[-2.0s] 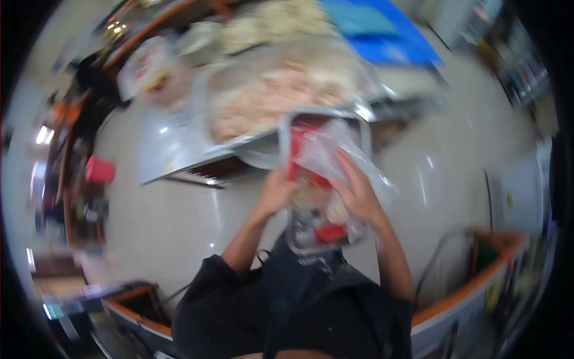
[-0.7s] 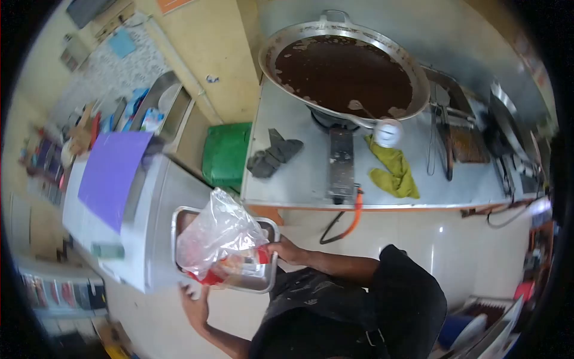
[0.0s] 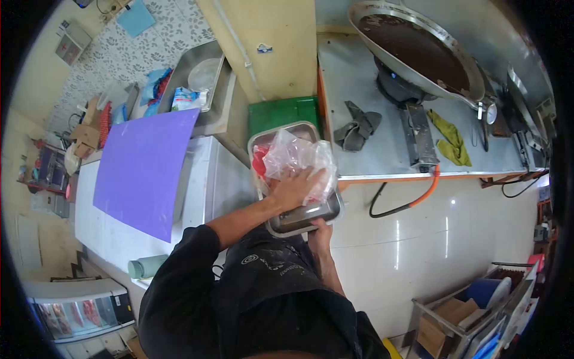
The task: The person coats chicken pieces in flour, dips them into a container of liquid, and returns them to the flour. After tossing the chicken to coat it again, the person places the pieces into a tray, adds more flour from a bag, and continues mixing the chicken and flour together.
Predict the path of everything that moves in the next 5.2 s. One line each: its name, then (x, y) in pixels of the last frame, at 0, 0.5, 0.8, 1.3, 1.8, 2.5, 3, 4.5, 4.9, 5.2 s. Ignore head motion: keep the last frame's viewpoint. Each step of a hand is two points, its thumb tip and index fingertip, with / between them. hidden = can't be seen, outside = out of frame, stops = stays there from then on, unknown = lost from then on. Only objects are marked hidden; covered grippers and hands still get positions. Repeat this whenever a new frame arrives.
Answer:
small steel tray: (295, 180) (281, 186) (287, 169) (295, 174) (292, 165) (282, 162) (306, 161) outside outside outside
clear and red plastic packaging: (294, 163) (284, 163) (279, 117) (275, 124) (279, 118) (279, 118) hidden hidden hidden hidden
blue plastic sheet: hidden hidden hidden hidden hidden hidden hidden outside (466, 357) (470, 351)
left hand: (310, 197)/(318, 169) (294, 178)/(302, 169) (282, 131)/(282, 123) (272, 142)/(273, 135) (197, 119)/(196, 118) (168, 88)/(168, 89) (216, 80)/(221, 65) (472, 349)/(472, 348) (482, 331)/(480, 330) (486, 323)/(485, 322)
right hand: (314, 221)/(318, 207) (288, 213)/(288, 207) (292, 182)/(299, 181) (292, 176)/(300, 178) (290, 182)/(298, 176) (280, 177)/(290, 168) (321, 202)/(326, 195) outside outside outside

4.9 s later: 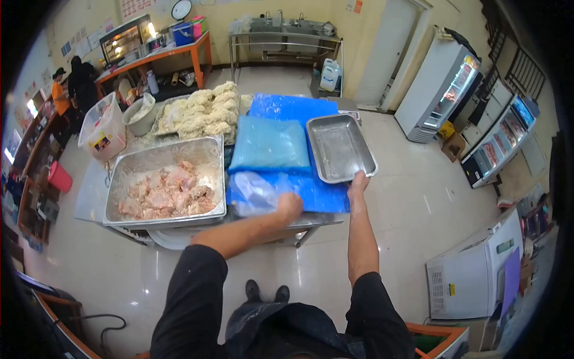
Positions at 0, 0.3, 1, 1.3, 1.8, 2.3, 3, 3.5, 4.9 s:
small steel tray: (341, 148) (331, 149) (321, 134) (313, 123) (295, 112) stops
blue plastic sheet: (294, 162) (297, 174) (289, 173) stops
left hand: (292, 210)/(292, 211) (299, 229)/(298, 231) (273, 259)/(257, 259) (158, 283)/(161, 294) (151, 200)/(154, 212) (165, 258)/(170, 271) (169, 295)/(162, 282) (171, 286)/(172, 284) (261, 339)/(256, 332)
right hand: (357, 170)/(358, 166) (352, 174)/(358, 172) (347, 151)/(357, 151) (339, 136)/(343, 136) (216, 175)/(213, 161) (193, 272)/(193, 262) (234, 284)/(230, 287) (188, 279)/(192, 285) (284, 302)/(270, 282)

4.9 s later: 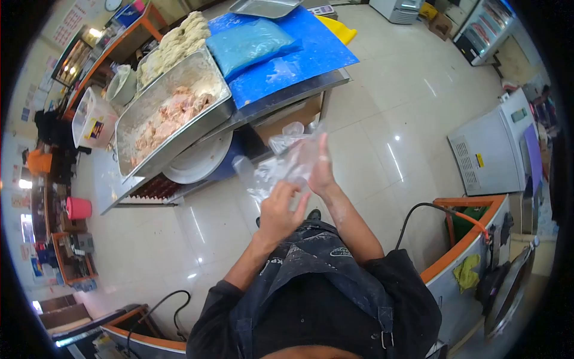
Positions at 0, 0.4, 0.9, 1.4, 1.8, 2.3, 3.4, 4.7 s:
left hand: (309, 196)/(300, 186) (311, 189)/(311, 185) (309, 188)/(301, 180) (260, 165)/(253, 146) (287, 183)/(287, 182) (299, 179)/(286, 186) (276, 153)/(302, 151) (247, 140)/(256, 142)
right hand: (317, 142)/(296, 135) (332, 144)/(313, 139) (330, 131)/(321, 124) (326, 168)/(323, 168) (339, 169)/(338, 169) (331, 174)/(338, 173) (298, 192)/(298, 187) (244, 173)/(240, 169)

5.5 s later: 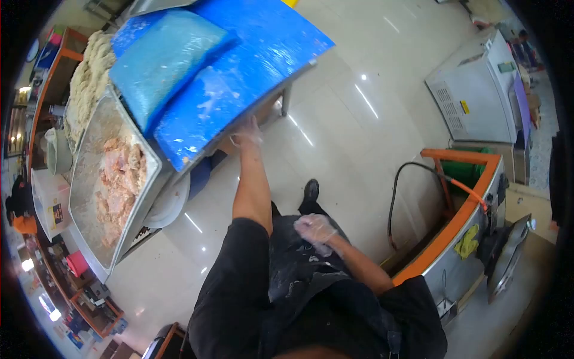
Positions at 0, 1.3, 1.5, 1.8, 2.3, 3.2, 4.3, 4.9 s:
clear bag of flour: hidden (231, 101) (231, 101) (227, 97) (225, 93) (165, 307) (78, 264) (68, 264)
metal scissors: hidden hidden hidden hidden hidden (67, 296) (82, 227) (72, 256)
left hand: (253, 118)/(244, 112) (191, 209)/(191, 212) (246, 126)/(246, 127) (228, 90)/(226, 90) (223, 99)/(220, 99) (162, 323)/(161, 318) (70, 261)/(68, 256) (64, 260)/(62, 257)
right hand: (297, 223)/(303, 226) (260, 135)/(256, 120) (293, 192)/(294, 180) (338, 246)/(339, 243) (325, 266)/(325, 264) (156, 309)/(141, 298) (85, 228)/(86, 225) (76, 269)/(69, 255)

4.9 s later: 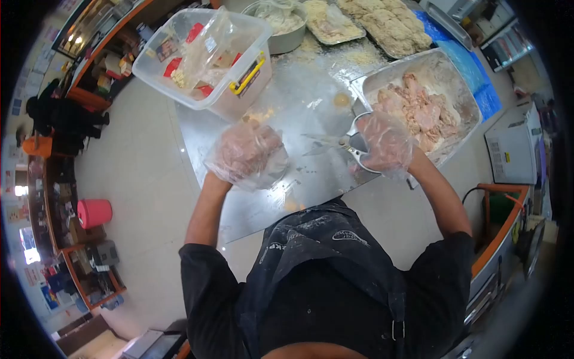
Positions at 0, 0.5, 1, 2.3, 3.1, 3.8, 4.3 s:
clear bag of flour: (260, 166) (252, 172) (254, 168) (270, 166) (458, 101) (454, 89) (478, 96)
metal scissors: (345, 143) (311, 139) (274, 149) (318, 130) stops
left hand: (264, 149)/(274, 139) (274, 150)/(271, 144) (267, 131)/(270, 129) (270, 159)/(262, 165) (453, 90)/(438, 70) (309, 117)/(309, 103) (291, 139)/(296, 132)
right hand: (356, 167)/(367, 133) (318, 166)/(334, 131) (270, 170)/(274, 129) (317, 176)/(323, 165) (472, 132)/(477, 114) (464, 81)/(467, 61) (482, 84)/(493, 77)

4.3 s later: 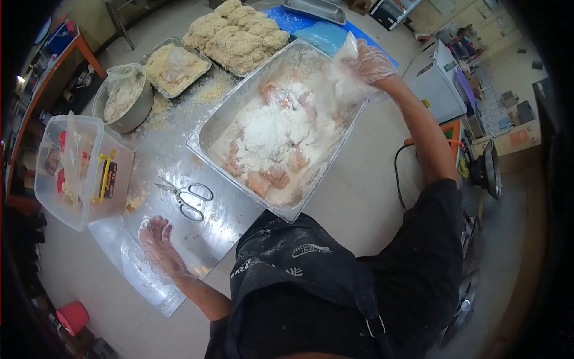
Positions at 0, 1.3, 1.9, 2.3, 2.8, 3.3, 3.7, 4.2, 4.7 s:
clear bag of flour: (343, 79) (365, 70) (332, 80) (348, 72) (364, 106) (189, 95) (150, 201) (140, 197) (140, 197)
left hand: (144, 237)/(151, 223) (249, 185)/(241, 177) (280, 166)/(270, 161) (296, 140)/(277, 141) (373, 78)/(366, 76) (155, 89)/(144, 82) (151, 189)/(135, 192) (254, 129)/(223, 132) (270, 137)/(262, 159)
right hand: (344, 62)/(361, 45) (359, 52)/(362, 46) (308, 55)/(301, 48) (355, 42)/(348, 32) (370, 121)/(370, 121) (289, 141)/(265, 125) (293, 152)/(273, 157) (323, 92)/(319, 101) (325, 114)/(309, 121)

